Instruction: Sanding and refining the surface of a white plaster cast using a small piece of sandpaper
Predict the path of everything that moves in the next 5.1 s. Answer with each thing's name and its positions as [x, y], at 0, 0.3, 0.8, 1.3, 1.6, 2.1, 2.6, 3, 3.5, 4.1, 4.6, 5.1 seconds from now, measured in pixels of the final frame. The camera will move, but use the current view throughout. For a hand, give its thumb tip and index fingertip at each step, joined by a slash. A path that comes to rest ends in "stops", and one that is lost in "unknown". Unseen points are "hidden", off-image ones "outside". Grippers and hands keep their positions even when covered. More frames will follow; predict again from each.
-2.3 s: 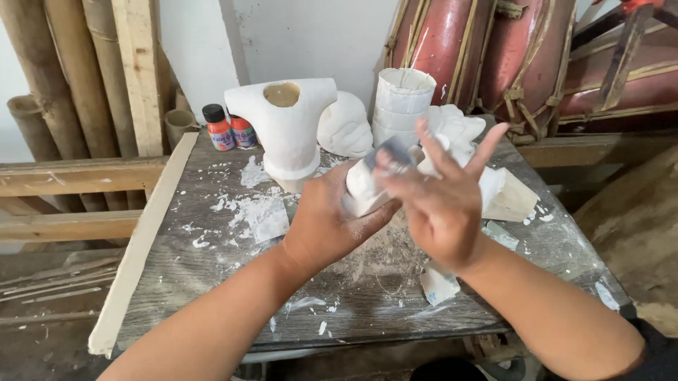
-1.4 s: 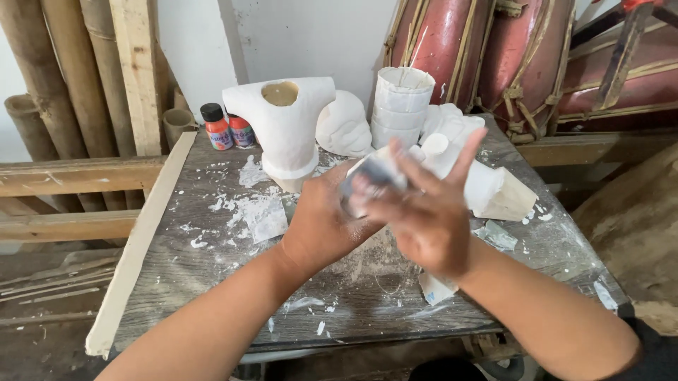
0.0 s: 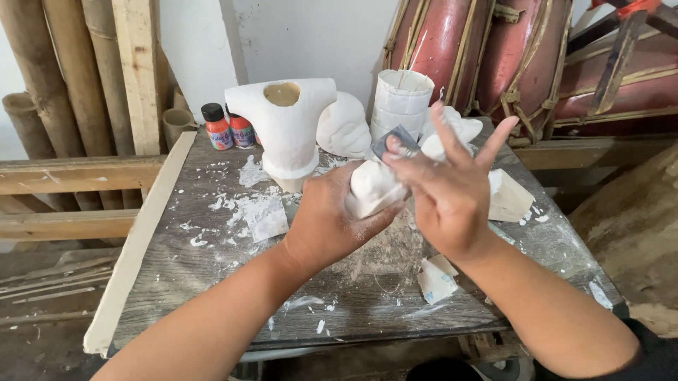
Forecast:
small white plaster face cast: [375, 188] [376, 189] [371, 185] [377, 171] [376, 169] [366, 186] [374, 187] [374, 178] [371, 186] [366, 188] [376, 188] [374, 190]
small dark gray sandpaper piece: [393, 145] [393, 147] [390, 155] [363, 191] [361, 190] [383, 163] [395, 155] [368, 181] [392, 152] [383, 161] [391, 153] [369, 176]
left hand: [398, 210]/[379, 181] [400, 209]/[380, 184] [398, 207]/[384, 184] [389, 200]/[389, 187] [389, 205]/[387, 173] [393, 205]/[385, 182] [399, 208]/[384, 167] [389, 204]/[386, 186] [399, 206]/[381, 180] [395, 206]/[386, 181] [398, 209]/[380, 171] [391, 213]/[379, 170]
right hand: [407, 165]/[386, 172] [409, 165]/[387, 177] [411, 170]/[385, 179] [382, 208]/[360, 213] [380, 209]/[358, 211] [396, 190]/[374, 197] [420, 166]/[392, 167] [388, 209]/[364, 208] [408, 172]/[383, 183] [401, 184]/[374, 197] [409, 162]/[387, 164] [393, 184]/[365, 196]

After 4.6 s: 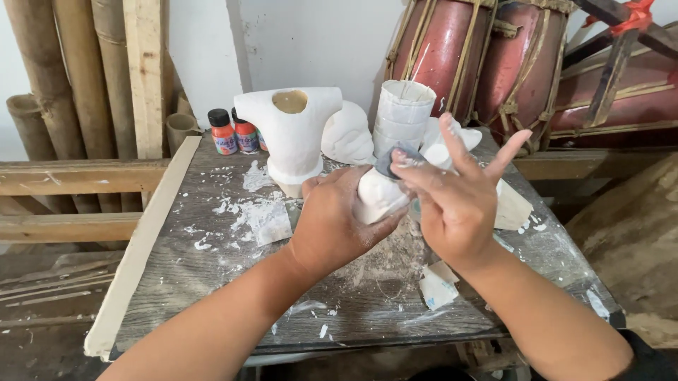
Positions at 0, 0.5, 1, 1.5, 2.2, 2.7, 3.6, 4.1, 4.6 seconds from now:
small white plaster face cast: [380, 196] [378, 197] [383, 179] [380, 195] [383, 178] [376, 194] [370, 193] [383, 195] [378, 185]
small dark gray sandpaper piece: [396, 162] [375, 183] [365, 193] [397, 161] [364, 195] [400, 163] [392, 171] [407, 154] [364, 189]
left hand: [401, 216]/[384, 179] [394, 220]/[383, 179] [384, 209]/[378, 192] [401, 216]/[375, 190] [380, 210]/[384, 177] [399, 216]/[380, 183] [392, 216]/[387, 173] [399, 221]/[381, 178] [387, 213]/[377, 202]
right hand: [413, 171]/[392, 173] [397, 192]/[370, 203] [382, 212]/[353, 214] [412, 175]/[393, 179] [386, 212]/[355, 216] [405, 189]/[391, 185] [404, 195]/[382, 201] [428, 163]/[401, 165] [386, 202]/[358, 214]

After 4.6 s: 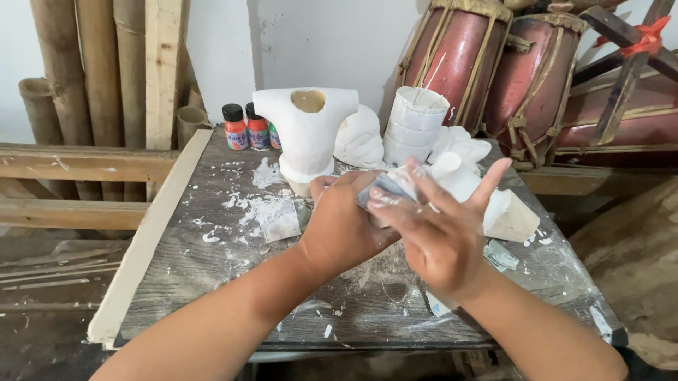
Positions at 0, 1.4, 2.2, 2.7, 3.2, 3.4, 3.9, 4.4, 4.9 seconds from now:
small white plaster face cast: [392, 188] [386, 208] [396, 201] [393, 196] [400, 194] [403, 205] [439, 219] [409, 219] [404, 210]
small dark gray sandpaper piece: [380, 192] [395, 185] [417, 165] [384, 191] [436, 156] [414, 171] [470, 165] [436, 161] [406, 165]
left hand: [400, 217]/[390, 206] [409, 226]/[393, 192] [411, 225]/[392, 193] [405, 222]/[391, 207] [407, 228]/[389, 174] [411, 230]/[390, 188] [431, 269]/[423, 179] [417, 259]/[418, 186] [426, 263]/[389, 158]
right hand: [401, 205]/[374, 216] [402, 205]/[389, 213] [436, 180]/[413, 176] [407, 206]/[381, 214] [455, 167]/[435, 160] [433, 178]/[417, 167] [496, 175]/[479, 156] [466, 176]/[445, 166] [429, 172]/[413, 156]

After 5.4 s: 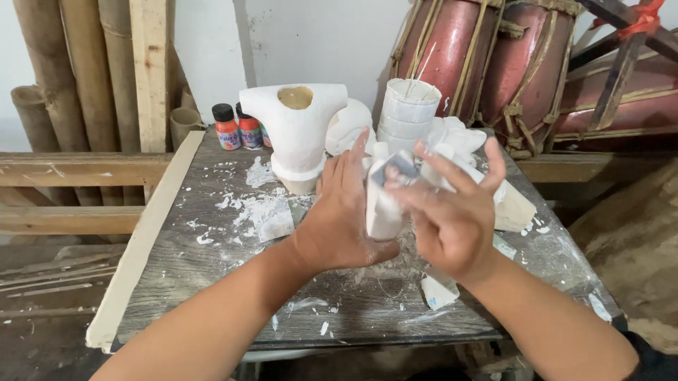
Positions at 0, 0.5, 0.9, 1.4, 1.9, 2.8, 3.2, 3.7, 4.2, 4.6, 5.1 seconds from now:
small white plaster face cast: [385, 201] [393, 200] [390, 193] [388, 196] [391, 198] [400, 202] [391, 198] [390, 206] [394, 196] [387, 198] [380, 190]
small dark gray sandpaper piece: [394, 169] [407, 160] [381, 196] [405, 168] [403, 168] [411, 161] [374, 199] [398, 169] [414, 157] [407, 175] [404, 177]
left hand: [401, 246]/[362, 133] [398, 252]/[373, 137] [397, 242]/[370, 133] [396, 244]/[366, 130] [398, 250]/[372, 135] [402, 254]/[382, 140] [395, 243]/[380, 139] [397, 250]/[378, 138] [404, 251]/[379, 136] [400, 252]/[374, 137] [399, 246]/[367, 136]
right hand: [412, 199]/[391, 200] [439, 171]/[409, 169] [391, 219]/[374, 227] [423, 188]/[404, 191] [424, 181]/[408, 182] [440, 173]/[417, 165] [400, 207]/[372, 217] [412, 197]/[396, 196] [445, 174]/[424, 167] [425, 202]/[401, 207] [418, 205]/[402, 209]

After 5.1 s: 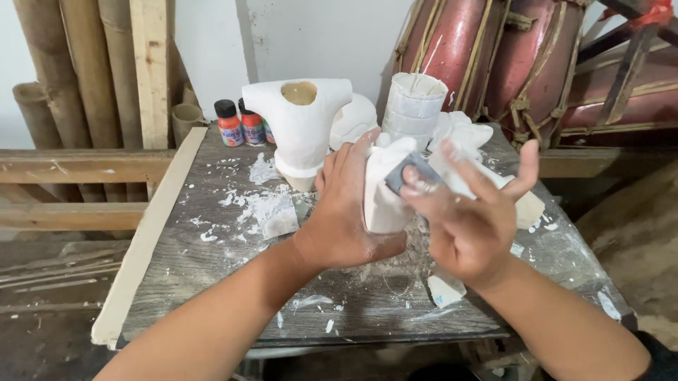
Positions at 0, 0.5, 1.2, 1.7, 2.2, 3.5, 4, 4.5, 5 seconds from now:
small white plaster face cast: [387, 187] [390, 181] [377, 169] [380, 181] [374, 188] [369, 194] [369, 195] [367, 196] [362, 191]
small dark gray sandpaper piece: [411, 174] [446, 141] [401, 200] [413, 177] [428, 150] [397, 181] [393, 191] [387, 209] [378, 226]
left hand: [405, 243]/[374, 132] [407, 236]/[370, 130] [389, 189]/[332, 129] [389, 183]/[363, 138] [364, 157]/[359, 179] [351, 151]/[327, 191] [354, 154]/[333, 194] [353, 156]/[332, 194] [339, 147]/[321, 188]
right hand: [426, 202]/[409, 207] [466, 154]/[451, 140] [371, 216]/[369, 196] [398, 223]/[388, 202] [447, 156]/[454, 111] [422, 216]/[406, 199] [411, 236]/[396, 216] [409, 263]/[394, 233] [376, 274]/[376, 261]

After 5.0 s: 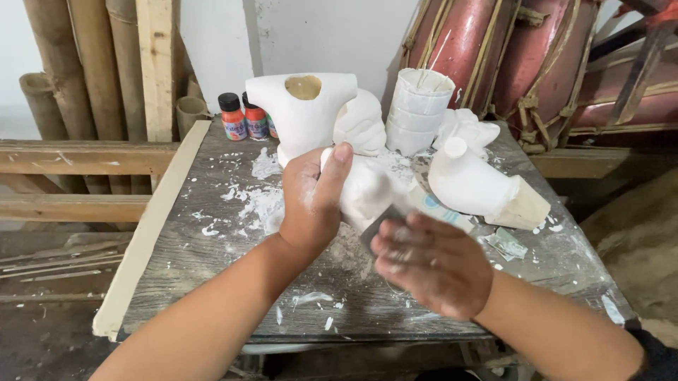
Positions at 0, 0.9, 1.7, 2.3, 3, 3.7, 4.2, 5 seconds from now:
small white plaster face cast: [367, 192] [372, 190] [387, 169] [390, 180] [378, 172] [380, 170] [371, 168] [372, 170]
small dark gray sandpaper piece: [382, 228] [411, 170] [415, 161] [419, 155] [405, 157] [403, 165] [400, 155] [400, 149]
left hand: [345, 147]/[325, 188] [350, 156]/[356, 166] [394, 170]/[359, 127] [412, 207]/[393, 159] [408, 191]/[378, 150] [401, 193]/[376, 154] [404, 188]/[376, 150] [407, 193]/[383, 151]
right hand: [379, 276]/[379, 263] [431, 158]/[415, 151] [415, 183]/[402, 164] [432, 167]/[412, 148] [423, 184]/[403, 168] [417, 201]/[401, 169] [420, 184]/[402, 156] [424, 184]/[402, 158]

